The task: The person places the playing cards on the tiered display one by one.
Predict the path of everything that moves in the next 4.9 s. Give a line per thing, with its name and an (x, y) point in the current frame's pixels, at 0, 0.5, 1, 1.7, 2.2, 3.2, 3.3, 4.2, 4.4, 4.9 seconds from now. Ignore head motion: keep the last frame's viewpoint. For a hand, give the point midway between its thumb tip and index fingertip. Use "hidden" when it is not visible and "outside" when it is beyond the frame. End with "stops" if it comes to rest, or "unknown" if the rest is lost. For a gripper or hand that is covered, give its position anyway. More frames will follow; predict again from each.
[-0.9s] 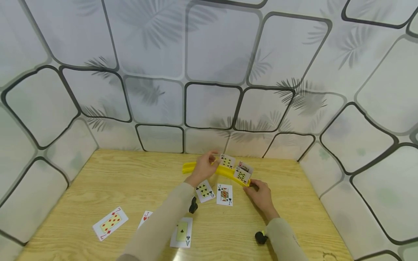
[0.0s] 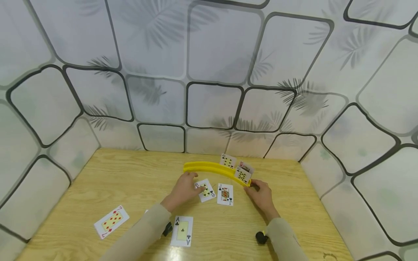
left hand: (201, 182) (201, 189) stops

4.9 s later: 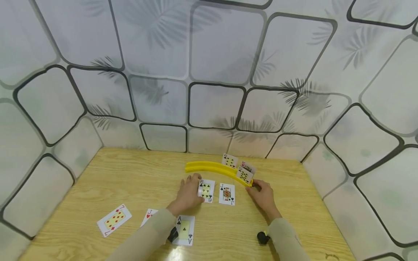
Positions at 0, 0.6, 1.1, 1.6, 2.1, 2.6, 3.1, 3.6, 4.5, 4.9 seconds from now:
eight of spades playing card: (206, 191) (210, 186) (216, 178) (221, 172) (225, 170) (226, 167) stops
left hand: (203, 188) (206, 180) (212, 173) (217, 168) (220, 167) (221, 164) stops

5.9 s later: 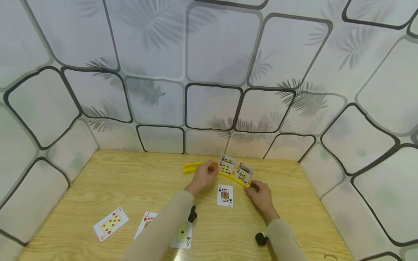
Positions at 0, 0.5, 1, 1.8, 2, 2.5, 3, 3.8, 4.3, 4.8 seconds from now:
left hand: (219, 168) (222, 184) (221, 191) unknown

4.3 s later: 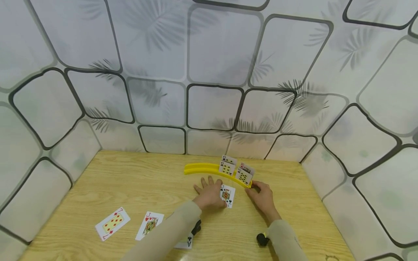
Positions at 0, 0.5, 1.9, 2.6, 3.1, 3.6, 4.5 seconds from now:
jack of spades playing card: (227, 196) (225, 196) (211, 167) (210, 161) stops
left hand: (224, 193) (223, 191) (208, 162) (206, 155) stops

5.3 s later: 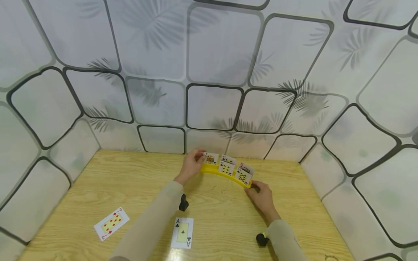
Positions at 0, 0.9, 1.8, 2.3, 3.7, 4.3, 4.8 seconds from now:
ace of clubs playing card: (183, 233) (183, 233) (183, 232) (184, 231) (184, 228) (185, 227) (187, 223)
left hand: (205, 154) (189, 187) (181, 226) (182, 228) (183, 225) (183, 226) (185, 216)

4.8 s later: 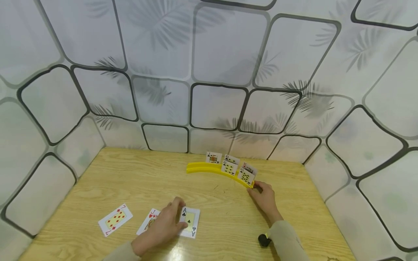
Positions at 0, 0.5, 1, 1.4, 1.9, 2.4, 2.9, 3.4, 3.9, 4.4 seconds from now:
ace of clubs playing card: (189, 222) (190, 210) (194, 192) (200, 182) (204, 175) (208, 170) (209, 166) stops
left hand: (187, 215) (189, 202) (192, 186) (197, 178) (202, 171) (205, 165) (206, 163) (208, 159) stops

